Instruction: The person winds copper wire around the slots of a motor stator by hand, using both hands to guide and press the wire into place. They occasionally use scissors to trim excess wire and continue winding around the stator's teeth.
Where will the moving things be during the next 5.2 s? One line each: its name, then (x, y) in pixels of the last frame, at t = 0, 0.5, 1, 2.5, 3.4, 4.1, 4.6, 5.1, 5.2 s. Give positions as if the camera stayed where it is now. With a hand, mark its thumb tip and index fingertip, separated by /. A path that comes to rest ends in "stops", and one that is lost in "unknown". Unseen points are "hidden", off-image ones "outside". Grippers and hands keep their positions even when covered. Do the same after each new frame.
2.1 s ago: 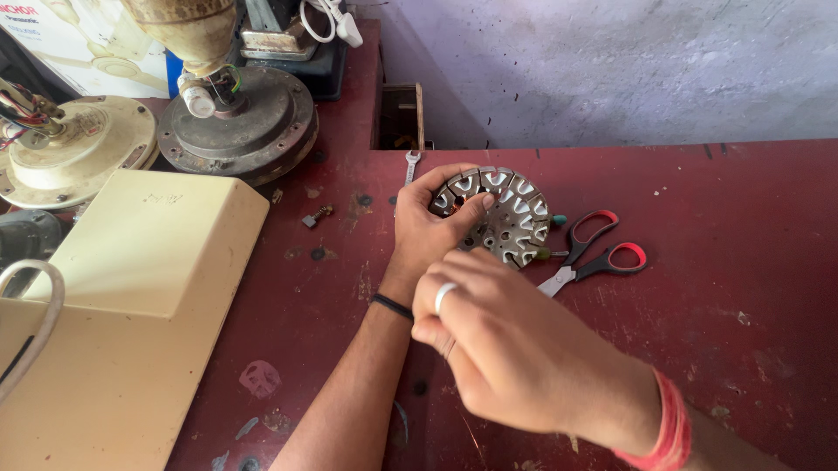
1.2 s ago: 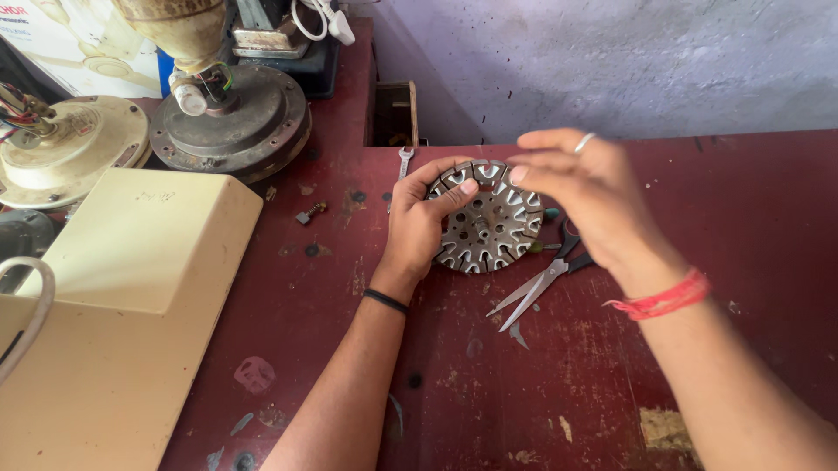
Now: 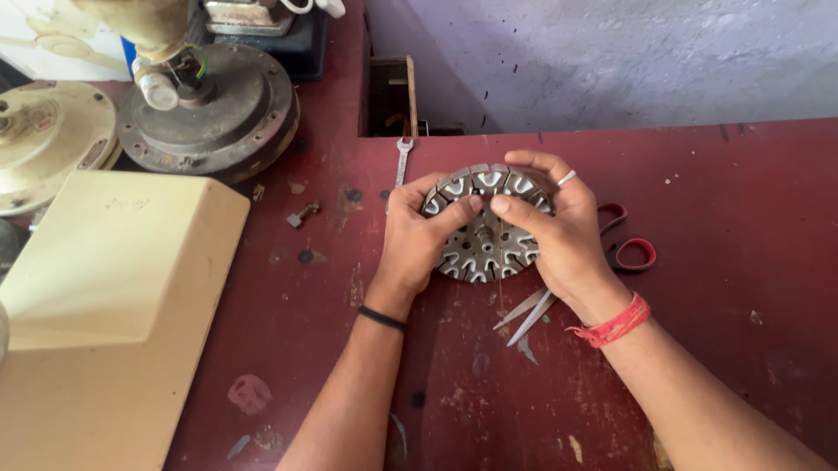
round slotted metal motor stator: (486, 224) (484, 226) (496, 221) (481, 236) (488, 242) (494, 229) (491, 231) (488, 234) (484, 236)
thin copper wire: (500, 301) (505, 300) (516, 270) (462, 268) hidden (498, 246) (485, 361) outside outside
left hand: (477, 202)/(478, 195) (487, 203)/(479, 196) (484, 191)/(484, 173) (453, 298)/(446, 281) outside (498, 239)/(489, 232) (464, 444)/(486, 431) outside outside
right hand: (499, 201)/(509, 160) (504, 201)/(530, 174) (514, 195)/(543, 168) (487, 205)/(510, 173) (494, 210)/(507, 185) (504, 197)/(517, 174) (504, 195)/(515, 172) (501, 200)/(509, 180) (496, 201)/(506, 180)

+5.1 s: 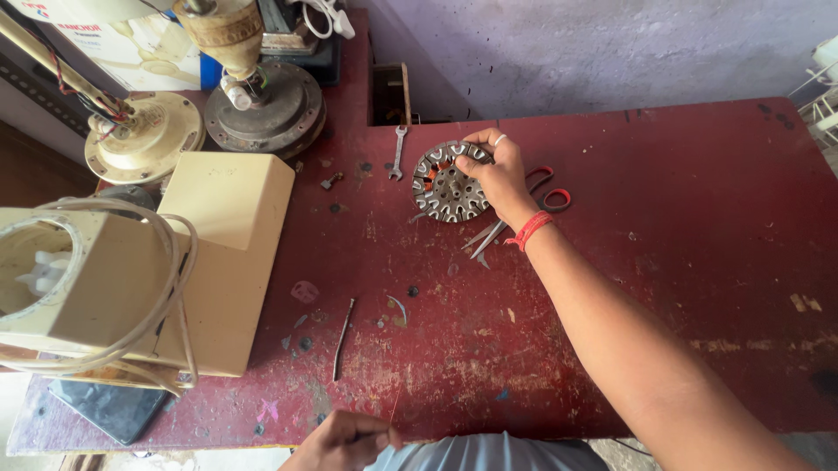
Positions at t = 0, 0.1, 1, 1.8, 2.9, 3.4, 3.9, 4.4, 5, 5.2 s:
thin copper wire: (398, 396) (393, 403) (467, 212) hidden hidden hidden hidden (506, 284) (505, 315) (459, 311)
left hand: (385, 437)/(393, 443) (380, 448)/(391, 446) (439, 210)/(462, 187) (435, 179)/(452, 132) (445, 149)/(443, 140) (445, 160)/(442, 146) (433, 165)/(441, 162) (438, 167)/(440, 143) (448, 166)/(440, 148) (449, 167)/(441, 148)
right hand: (459, 160)/(464, 147) (456, 161)/(462, 148) (475, 212)/(476, 209) (461, 128)/(466, 127) (470, 153)/(471, 154) (468, 149)/(471, 145) (459, 182)/(458, 184) (473, 229)/(465, 237) (451, 225)/(449, 242) (447, 264)/(456, 279)

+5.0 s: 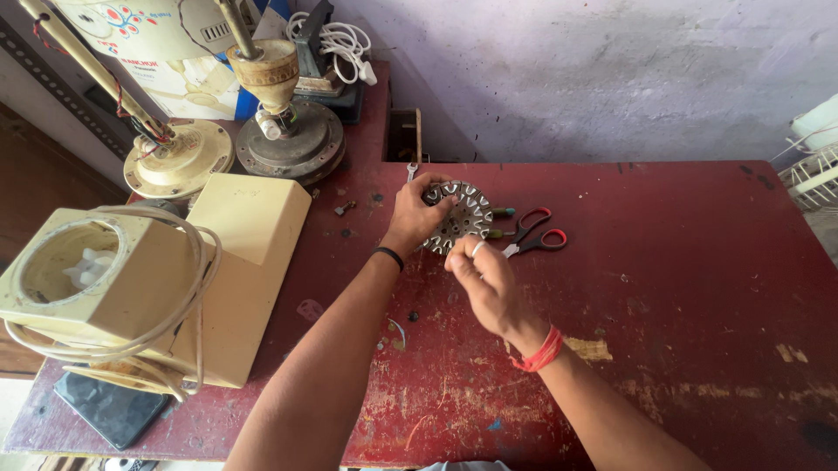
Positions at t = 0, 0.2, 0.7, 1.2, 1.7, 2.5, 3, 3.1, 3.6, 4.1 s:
round slotted metal motor stator: (456, 218) (457, 219) (454, 222) (452, 220) (454, 220) (453, 220) (449, 219) (447, 222) (460, 227) (468, 253)
red and black handled scissors: (517, 246) (517, 246) (517, 246) (512, 247) (533, 256) (486, 161) (489, 207) (490, 204) (587, 166) (557, 174)
thin copper wire: (504, 345) (460, 339) (411, 436) stops
left hand: (454, 200)/(447, 183) (455, 201)/(448, 184) (453, 205)/(447, 188) (447, 200)/(452, 187) (450, 203)/(451, 187) (450, 204)/(447, 188) (449, 203)/(447, 187) (449, 203)/(447, 186) (455, 215)/(454, 194) (455, 267)/(456, 245)
right hand: (456, 255)/(453, 271) (451, 291)/(458, 306) (433, 361)/(433, 375) (484, 246)/(522, 273) (524, 260)/(531, 270) (469, 178)/(477, 174) (466, 197)/(471, 199) (469, 203)/(468, 203) (561, 167)/(558, 170) (524, 203)/(521, 194)

